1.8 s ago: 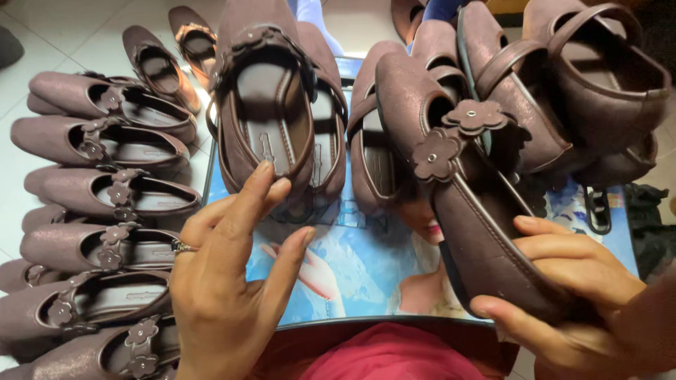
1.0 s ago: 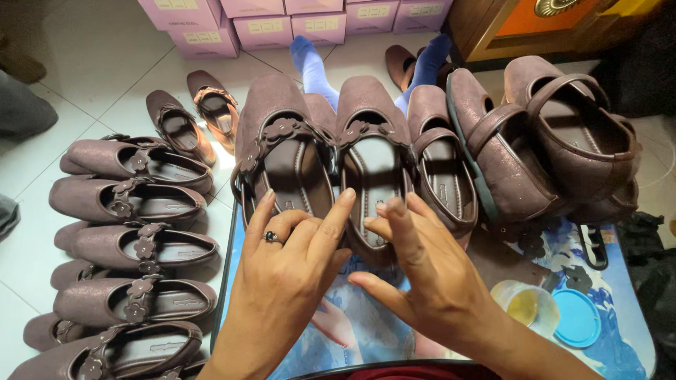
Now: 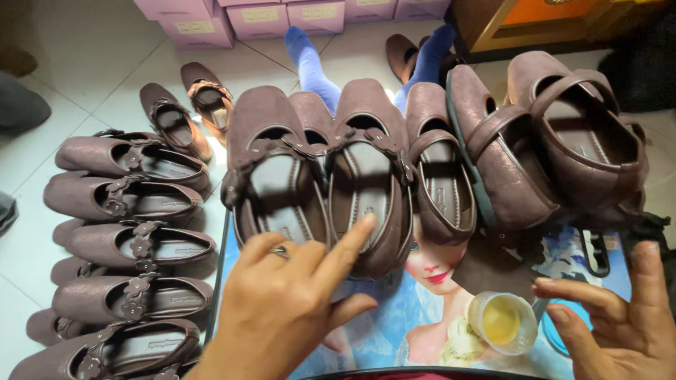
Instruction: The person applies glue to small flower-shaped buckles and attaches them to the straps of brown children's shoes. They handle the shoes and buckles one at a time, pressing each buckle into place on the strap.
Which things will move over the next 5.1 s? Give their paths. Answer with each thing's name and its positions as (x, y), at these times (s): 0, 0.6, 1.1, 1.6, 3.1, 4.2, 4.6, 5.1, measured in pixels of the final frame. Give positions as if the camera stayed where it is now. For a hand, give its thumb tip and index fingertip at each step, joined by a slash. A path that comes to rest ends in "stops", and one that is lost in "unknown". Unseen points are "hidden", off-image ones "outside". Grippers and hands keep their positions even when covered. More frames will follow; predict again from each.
brown shoe with flower-covered strap: (272, 179) (13, 30) (105, 54) (153, 92) hidden (199, 131) stops
brown shoe with flower-covered strap: (370, 174) (191, 44) (169, 59) (196, 83) (218, 99) stops
brown strap shoe: (496, 153) (496, 153) (496, 153) (496, 153) (496, 153) (502, 141) (383, 137) (315, 171)
left hand: (364, 301)/(363, 220) (185, 126)/(122, 99) (200, 87)/(171, 83) (213, 113)/(182, 93) (420, 283)/(424, 259) (532, 217)/(564, 178) (427, 260)/(402, 229) (318, 268)/(305, 239)
right hand: (555, 305)/(655, 239) (564, 285)/(554, 267) unknown

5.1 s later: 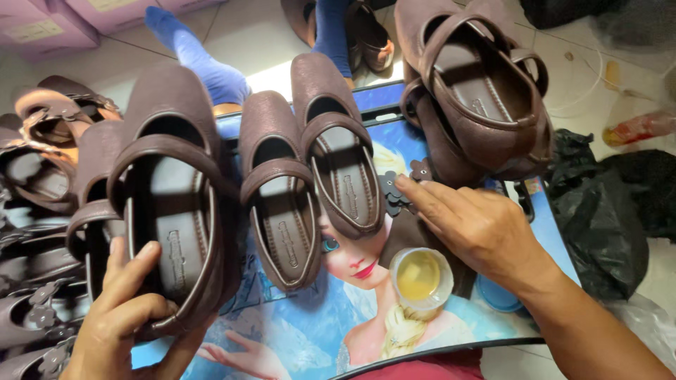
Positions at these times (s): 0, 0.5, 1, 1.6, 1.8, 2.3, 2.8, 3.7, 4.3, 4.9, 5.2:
brown strap shoe: (174, 198) (195, 193) stops
small flower-shaped buckle: hidden (421, 193) (422, 285) (357, 287) (357, 284) (363, 286) (372, 294) (388, 308) (386, 316) (382, 313) (392, 336)
small flower-shaped buckle: hidden hidden (414, 277) (362, 283) (361, 281) (363, 280) (358, 274) stops
left hand: (199, 317)/(158, 298) (153, 313)/(128, 265) (409, 310)/(399, 261) (356, 312)/(348, 276) (364, 311)/(356, 279) (362, 303)/(355, 278) (357, 316)/(364, 293) (372, 313)/(372, 270) (369, 314)/(357, 263) (363, 306)/(352, 258) (372, 322)/(364, 263)
right hand: (431, 219)/(406, 178) (430, 214)/(427, 163) (444, 284)/(472, 198) (417, 329)/(422, 274) (409, 329)/(416, 270) (422, 334)/(436, 293) (439, 357)/(456, 320) (422, 331)/(402, 313) (413, 330)/(396, 307) (427, 351)/(409, 332) (417, 327)/(420, 300)

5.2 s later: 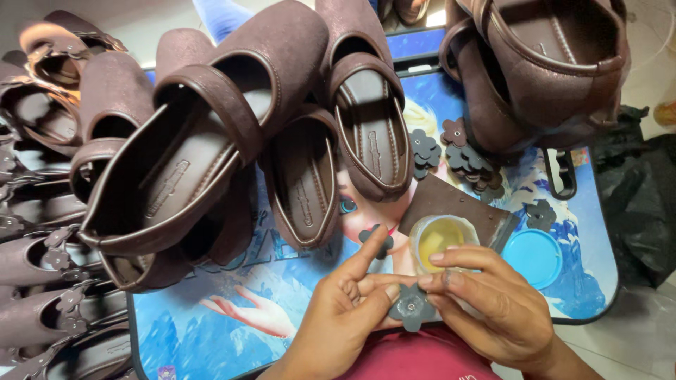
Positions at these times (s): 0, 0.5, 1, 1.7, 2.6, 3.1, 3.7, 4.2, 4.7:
brown strap shoe: (203, 132) (203, 132) (204, 118) (299, 185) (302, 174) (309, 176) (310, 178) (322, 188) (324, 197)
small flower-shaped buckle: (411, 306) (409, 294) (420, 230) (356, 230) (335, 210) (333, 209) (334, 213) (341, 227) (347, 240)
left hand: (390, 290)/(383, 229) (376, 279)/(379, 235) (250, 150)/(222, 138) (307, 242)/(283, 208) (308, 222)/(291, 205) (315, 213)/(293, 216) (316, 216)/(297, 225) (327, 229)/(304, 220) (351, 241)/(316, 252)
right hand: (439, 299)/(450, 270) (434, 287)/(453, 240) (452, 242)/(464, 177) (376, 232)/(370, 122) (348, 215)/(356, 112) (344, 220)/(345, 119) (345, 223)/(345, 130) (427, 243)/(458, 138) (487, 272)/(511, 210)

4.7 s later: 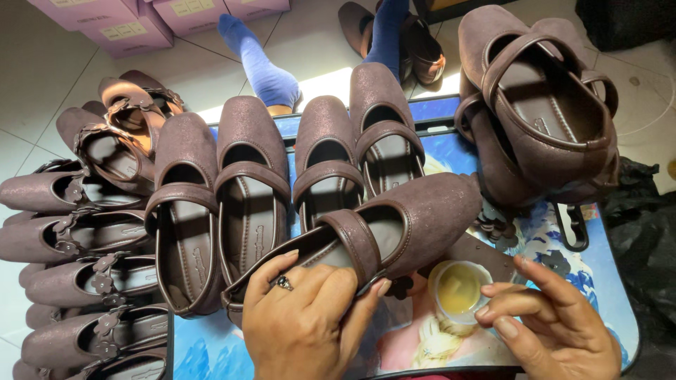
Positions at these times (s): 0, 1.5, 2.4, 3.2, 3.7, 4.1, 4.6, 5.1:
brown strap shoe: (354, 243) (248, 216) stops
small flower-shaped buckle: (373, 283) (251, 175) stops
small flower-shaped buckle: (400, 286) (400, 286) (409, 290) (420, 311) (426, 322) (426, 325) (420, 325) (421, 353)
left hand: (381, 285)/(350, 293) (415, 293)/(406, 243) (417, 301)/(403, 269) (405, 316)/(403, 270) (409, 320)/(408, 272) (408, 321)/(405, 273) (404, 319)/(402, 272) (403, 340)/(413, 291)
right hand: (505, 321)/(525, 263) (470, 338)/(485, 293) (459, 355)/(481, 319) (473, 360)/(463, 339) (451, 349)/(430, 327) (445, 346)/(427, 323) (447, 350)/(430, 329) (442, 342)/(448, 312)

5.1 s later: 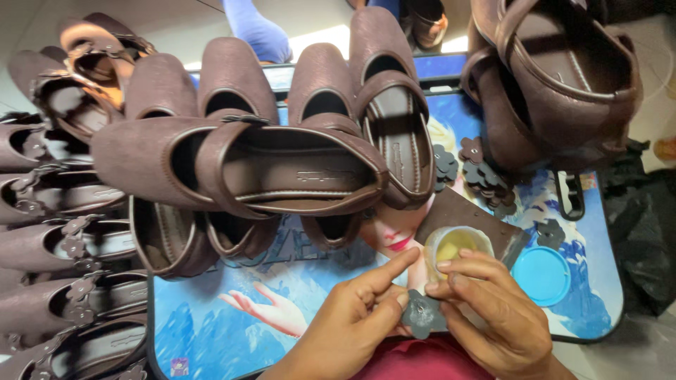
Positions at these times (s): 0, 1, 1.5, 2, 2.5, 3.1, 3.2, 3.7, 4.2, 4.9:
brown strap shoe: (241, 167) (235, 165) (246, 209) (239, 205) (237, 202) (257, 221) (258, 226) (243, 225) (237, 189) (235, 179)
small flower-shaped buckle: (244, 119) (244, 111) (228, 159) (225, 158) (228, 155) (256, 173) (258, 178) (231, 179) (212, 142) hidden
small flower-shaped buckle: (421, 313) (353, 275) (293, 273) (272, 246) (259, 238) (286, 266) (287, 274) (286, 262) (273, 231) (258, 223)
left hand: (404, 300)/(414, 253) (245, 221)/(208, 204) (277, 270)/(240, 243) (293, 277)/(243, 251) (273, 249)/(245, 245) (300, 271)/(266, 264) (307, 280)/(268, 260) (295, 265)/(268, 249) (285, 231)/(261, 209) (265, 227)/(242, 195)
right hand: (444, 302)/(457, 270) (379, 279)/(391, 224) (331, 272)/(322, 207) (311, 242)/(289, 189) (305, 240)/(282, 187) (384, 272)/(381, 198) (412, 274)/(420, 207) (522, 225)/(548, 184) (488, 202)/(483, 164) (528, 260)/(548, 208)

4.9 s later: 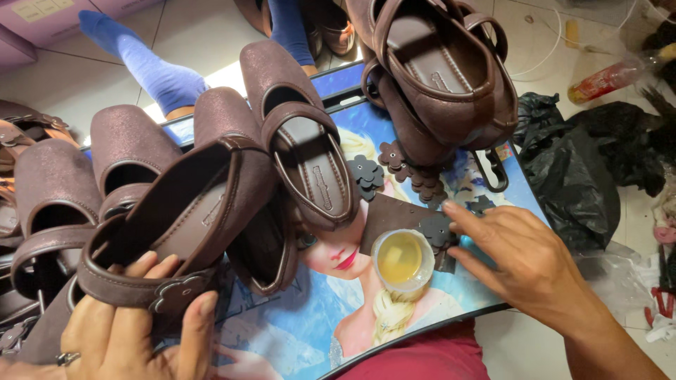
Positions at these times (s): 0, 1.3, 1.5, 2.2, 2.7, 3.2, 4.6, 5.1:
small flower-shaped buckle: (181, 292) (188, 283) (188, 283) (188, 283) (188, 283) (188, 283) (188, 283) (139, 296)
small flower-shaped buckle: (438, 231) (364, 288) (352, 283) (349, 285) (376, 291) (376, 297) (326, 328) (214, 308)
left hand: (199, 288)/(165, 263) (356, 298)/(356, 280) (343, 293)/(341, 273) (341, 294)/(335, 271) (357, 299)/(354, 269) (358, 300)/(355, 268) (305, 321)/(308, 289) (120, 332)/(76, 311)
right hand: (460, 244)/(457, 196) (423, 291)/(433, 245) (408, 299)/(412, 251) (412, 316)/(428, 271) (414, 336)/(408, 297) (405, 308)/(383, 289) (350, 317)/(333, 286) (256, 296)/(205, 225)

